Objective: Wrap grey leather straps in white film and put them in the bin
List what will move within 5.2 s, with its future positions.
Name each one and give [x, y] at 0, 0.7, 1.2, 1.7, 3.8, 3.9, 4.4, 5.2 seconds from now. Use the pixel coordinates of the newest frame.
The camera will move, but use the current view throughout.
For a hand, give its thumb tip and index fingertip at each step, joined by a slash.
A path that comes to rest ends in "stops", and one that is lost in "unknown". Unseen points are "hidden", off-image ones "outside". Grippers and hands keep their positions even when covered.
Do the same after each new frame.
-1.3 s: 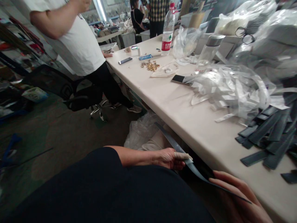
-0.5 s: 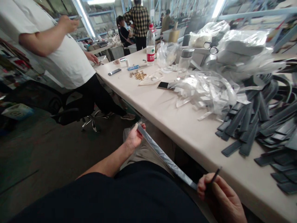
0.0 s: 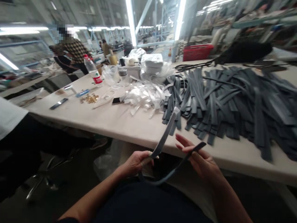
grey leather strap in film: [152, 181] [184, 191] [172, 147] [172, 147] [214, 166] [201, 181] [202, 162] [229, 173]
left hand: [153, 159]/[156, 163] [168, 162]/[172, 161] [178, 138]/[176, 138] [176, 139]/[175, 139] [187, 155]/[191, 163] [184, 151]/[189, 159] [199, 162]/[197, 163] [205, 183]/[199, 187]
right hand: [191, 152]/[183, 152] [206, 154]/[196, 157] unknown

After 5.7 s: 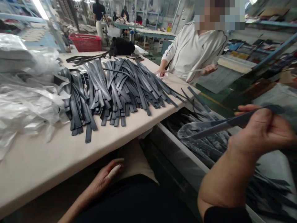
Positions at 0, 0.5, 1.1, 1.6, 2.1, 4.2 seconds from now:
grey leather strap in film: [209, 129] [225, 145] [217, 168] [217, 170] [229, 139] hidden
left hand: [119, 165]/[124, 160] [123, 168]/[126, 164] [124, 167]/[126, 164] [121, 166]/[123, 163] [119, 164]/[121, 162] [116, 165]/[116, 163]
right hand: [257, 109]/[240, 105] outside [210, 159]/[212, 150] [203, 158]/[208, 165] [243, 143]/[236, 152] [211, 133]/[217, 128]

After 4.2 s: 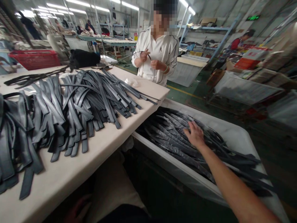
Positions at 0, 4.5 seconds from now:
left hand: [89, 202]/[92, 198] outside
right hand: [187, 127]/[191, 121] outside

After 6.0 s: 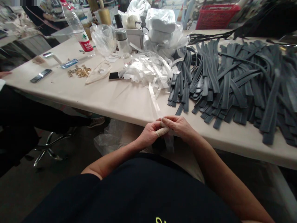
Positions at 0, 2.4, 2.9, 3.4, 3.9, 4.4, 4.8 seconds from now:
white film sleeve: [157, 111] [182, 112] [175, 99] [169, 108] [159, 109] [159, 107] [161, 109]
bunch of grey leather straps: hidden [200, 119] [195, 142] [190, 160] [193, 138] [215, 146] [209, 149]
left hand: [172, 129]/[170, 130] [208, 136]/[210, 138] [204, 109]/[201, 112] [195, 127]/[193, 129] [175, 125]/[177, 124] [174, 120]/[173, 124] [173, 120]/[173, 123]
right hand: [163, 117]/[161, 125] [210, 150]/[198, 153] unknown

